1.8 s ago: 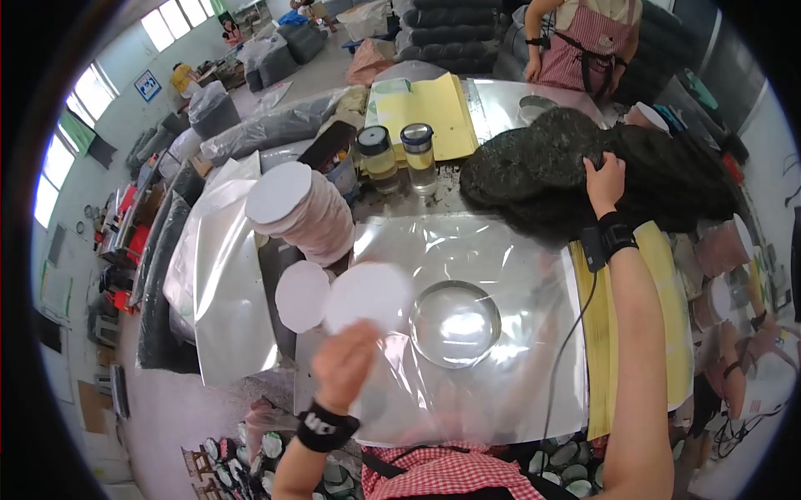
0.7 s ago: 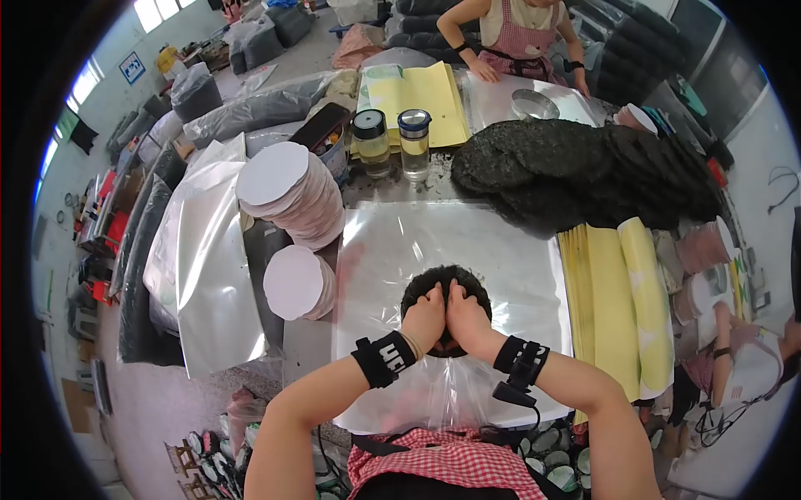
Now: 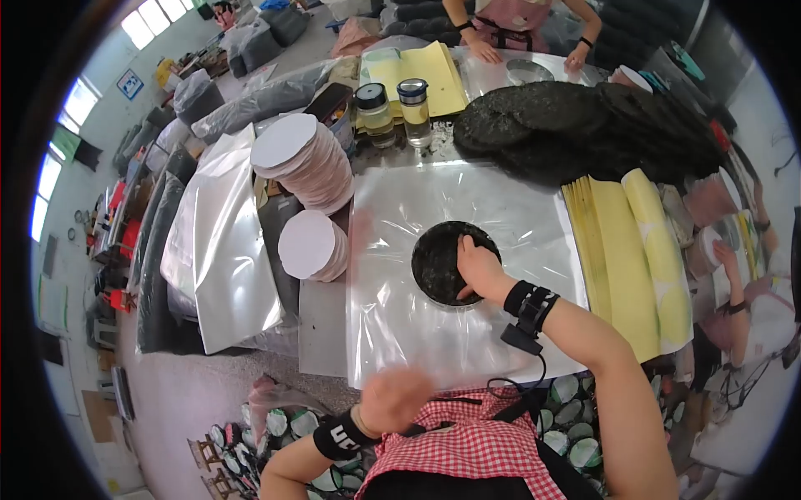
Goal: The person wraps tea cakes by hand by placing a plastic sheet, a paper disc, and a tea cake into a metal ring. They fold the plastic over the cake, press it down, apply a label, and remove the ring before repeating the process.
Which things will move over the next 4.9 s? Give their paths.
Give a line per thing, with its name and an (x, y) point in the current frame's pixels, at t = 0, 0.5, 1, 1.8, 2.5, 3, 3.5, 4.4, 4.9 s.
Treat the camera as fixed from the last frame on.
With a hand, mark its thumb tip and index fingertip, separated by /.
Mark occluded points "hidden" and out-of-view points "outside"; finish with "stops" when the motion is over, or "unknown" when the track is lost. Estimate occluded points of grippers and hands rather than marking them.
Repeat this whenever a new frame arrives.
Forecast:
dark round tea cake: (456, 262) (456, 262) (454, 264) (464, 266) (467, 268) stops
clear plastic wrapping sheet: (456, 272) (455, 261) (458, 262) (468, 255) (473, 254) (471, 254) (478, 256) (478, 266) (472, 258)
left hand: (423, 402)/(421, 387) (479, 325)/(458, 275) (457, 282)/(446, 268) (469, 277)/(455, 239) (466, 272)/(454, 238) (466, 273)/(452, 241) (468, 272)/(449, 237) (463, 275)/(444, 238) (464, 274)/(441, 236)
right hand: (465, 297)/(466, 243) (547, 304)/(568, 286) (491, 287)/(514, 259) (457, 278)/(452, 259) (455, 279)/(452, 260) (454, 280)/(451, 261) (454, 277)/(453, 261) (726, 286)/(722, 274) (722, 269)/(718, 256)

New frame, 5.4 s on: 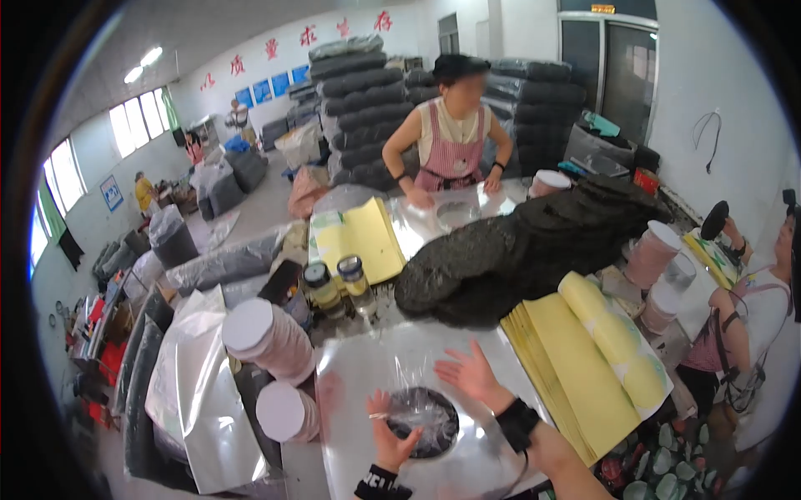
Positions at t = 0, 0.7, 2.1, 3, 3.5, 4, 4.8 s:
dark round tea cake: (421, 422) (438, 429) (406, 421) (408, 421) (419, 420) (426, 422) (427, 419)
clear plastic wrapping sheet: (419, 415) (441, 425) (410, 420) (413, 420) (424, 420) stops
round green and white label: hidden hidden (650, 378) (667, 367) (532, 359) (417, 416) (411, 421)
left hand: (422, 429)/(368, 397) (425, 436)/(418, 409) (440, 439)/(421, 402) (439, 441)/(425, 404) (435, 433)/(426, 401) (439, 433)/(431, 405) (422, 451)/(418, 426)
right hand: (472, 340)/(442, 351) (431, 434)/(431, 427) (578, 395)/(585, 387) (691, 365)/(690, 365) (535, 390)/(533, 377) (425, 428)/(422, 400) (414, 445)/(407, 407)

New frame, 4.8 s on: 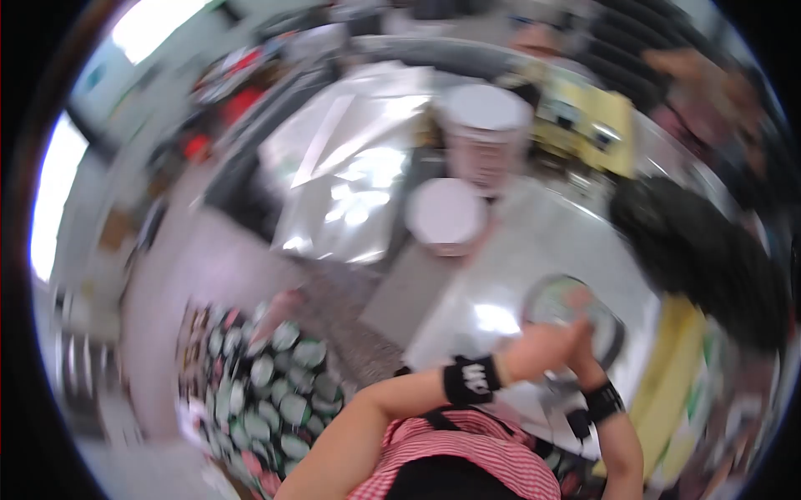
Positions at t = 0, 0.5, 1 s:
dark round tea cake: (563, 319) (256, 430) hidden
clear plastic wrapping sheet: (563, 319) (256, 430) hidden
metal ring: (576, 327) (533, 356) (540, 353)
round green and white label: (559, 311) (255, 429) hidden
left hand: (560, 349)/(577, 324) (507, 352)/(508, 332) (481, 307)/(480, 302)
right hand: (544, 334)/(571, 297) (536, 345)/(536, 330) (575, 354)/(584, 338)

